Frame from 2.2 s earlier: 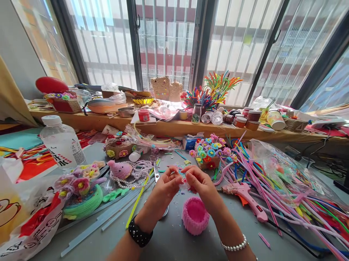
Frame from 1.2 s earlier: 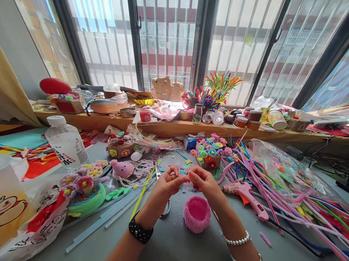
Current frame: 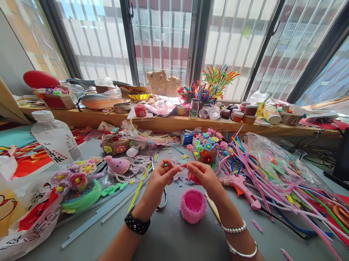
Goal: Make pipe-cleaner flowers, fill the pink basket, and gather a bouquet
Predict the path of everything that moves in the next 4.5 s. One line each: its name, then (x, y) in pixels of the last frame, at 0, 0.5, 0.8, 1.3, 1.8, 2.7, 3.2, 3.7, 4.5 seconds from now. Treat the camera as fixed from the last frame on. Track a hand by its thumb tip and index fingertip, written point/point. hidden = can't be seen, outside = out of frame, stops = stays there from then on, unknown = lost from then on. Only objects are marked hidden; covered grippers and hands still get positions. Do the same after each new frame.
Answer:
pink pipe-cleaner basket: (193, 206) (193, 206) (193, 206) (193, 206) (193, 206) (193, 206) (193, 193) (186, 165) (187, 167)
lump of red-pink clay: (193, 176) (193, 170) (194, 166) (209, 157) (206, 162) (207, 161) (208, 160) (194, 158) (190, 163)
small clear plastic wrapper: (184, 168) (185, 187) (180, 167) (176, 166) (162, 147) hidden hidden hidden hidden
left hand: (180, 166)/(172, 166) (185, 183)/(175, 178) (180, 164)/(170, 167) (176, 167)/(171, 163) (162, 149)/(158, 147) (179, 171)/(178, 166) (196, 208)/(193, 174) (190, 175)/(184, 155) (189, 177)/(184, 157)
right hand: (187, 165)/(183, 169) (185, 181)/(189, 189) (196, 160)/(190, 157) (205, 155)/(206, 152) (204, 154)/(200, 153) (207, 152)/(208, 167) (212, 153)/(210, 150) (197, 163)/(199, 154) (193, 165)/(188, 160)

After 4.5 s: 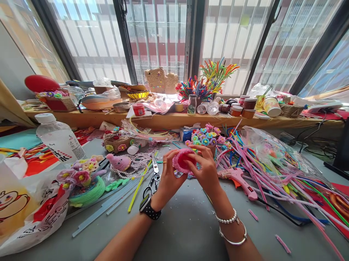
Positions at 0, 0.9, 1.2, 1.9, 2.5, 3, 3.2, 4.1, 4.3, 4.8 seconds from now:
pink pipe-cleaner basket: (184, 162) (191, 176) (193, 192) stops
left hand: (186, 171)/(180, 153) (192, 187)/(192, 164) (186, 179)/(186, 170) (180, 164)/(182, 160) (179, 164)/(181, 161) (180, 162)/(180, 160) (181, 162)/(182, 161) (181, 160)/(183, 162) (184, 164)/(185, 168) (178, 160)/(179, 170)
right hand: (189, 160)/(184, 155) (194, 159)/(192, 152) (193, 159)/(192, 149) (185, 164)/(181, 157) (185, 165)/(180, 159) (180, 171)/(181, 158) (179, 167)/(182, 158) (188, 157)/(187, 160) (184, 158)/(184, 163) (182, 160)/(182, 164)

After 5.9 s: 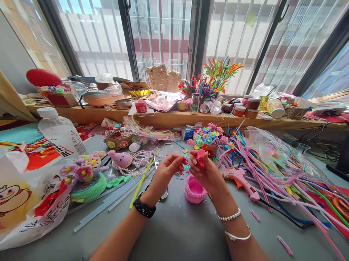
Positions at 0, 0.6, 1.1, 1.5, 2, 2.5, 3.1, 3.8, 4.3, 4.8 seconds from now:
lump of red-pink clay: (199, 157) (184, 160) (184, 163) (189, 160) (185, 162) (187, 160) (185, 163) (185, 161) (190, 159) (202, 159)
left hand: (183, 158)/(185, 161) (188, 165)/(186, 171) (189, 169)/(184, 166) (188, 169)/(188, 168) (188, 170)/(185, 168) (185, 169)/(184, 170) (182, 165)/(182, 168) (181, 163)/(182, 168) (186, 165)/(186, 170) (182, 157)/(185, 164)
right hand: (205, 152)/(193, 154) (190, 156)/(181, 154) (186, 159)/(178, 162) (188, 159)/(184, 169) (189, 158)/(182, 167) (185, 160)/(185, 172) (187, 158)/(180, 162) (186, 157)/(180, 161) (185, 159)/(185, 163) (203, 150)/(200, 160)

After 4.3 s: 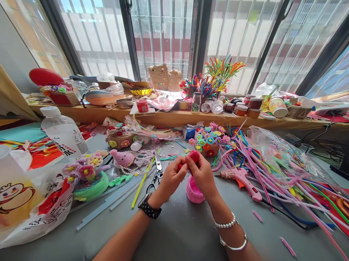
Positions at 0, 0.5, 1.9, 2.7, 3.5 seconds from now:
lump of red-pink clay: (191, 159) (204, 158) (202, 158) (202, 156) (203, 154)
small bit of red clay: hidden (183, 163) (160, 138) hidden hidden
left hand: (188, 164)/(187, 169) (184, 156)/(186, 164) (168, 141)/(166, 141) (168, 138)/(167, 144) (165, 141)/(165, 141)
right hand: (187, 158)/(186, 162) (205, 150)/(201, 159) (200, 150)/(196, 159) (200, 150)/(194, 156) (203, 149)/(199, 159)

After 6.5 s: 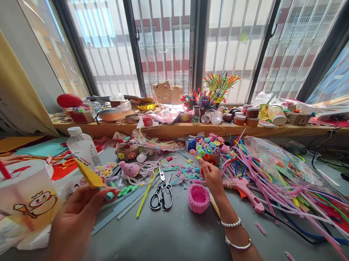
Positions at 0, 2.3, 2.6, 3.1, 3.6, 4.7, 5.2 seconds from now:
pink pipe-cleaner basket: (198, 198) (198, 198) (199, 197) (197, 181) (199, 176) (191, 167) (192, 168)
lump of red-pink clay: (203, 170) (203, 162) (204, 158) (204, 161) (205, 161) (193, 173) (193, 177)
yellow tool with green loop: (94, 178) (109, 210) stops
right hand: (201, 161)/(203, 175) (199, 162)/(197, 156) (201, 160)/(199, 155) (206, 160)/(202, 157) (207, 159)/(205, 153) (190, 169)/(190, 168) (192, 169)/(201, 154)

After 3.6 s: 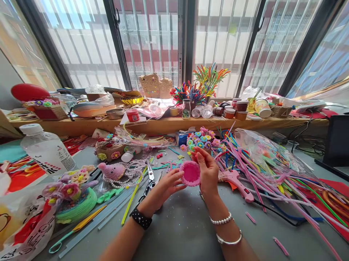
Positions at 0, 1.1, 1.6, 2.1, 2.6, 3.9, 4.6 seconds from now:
pink pipe-cleaner basket: (190, 173) (181, 164) (183, 165) (186, 170) (184, 169) (166, 159) (166, 159)
lump of red-pink clay: (197, 157) (184, 171) (185, 175) hidden hidden (167, 157) (166, 157)
pale yellow lighter: (202, 197) (202, 197) (202, 197) (202, 197) (202, 197) (197, 204) (196, 204)
left hand: (184, 173)/(188, 170) (180, 168)/(177, 160) (182, 170)/(177, 158) (185, 177)/(181, 162) (183, 173)/(181, 160) (159, 158)/(169, 153) (158, 159)/(169, 155)
right hand: (199, 154)/(197, 148) (181, 167)/(180, 166) (183, 166)/(192, 149) (186, 168)/(185, 160) (183, 167)/(186, 155) (189, 192)/(194, 193) (188, 177)/(189, 174)

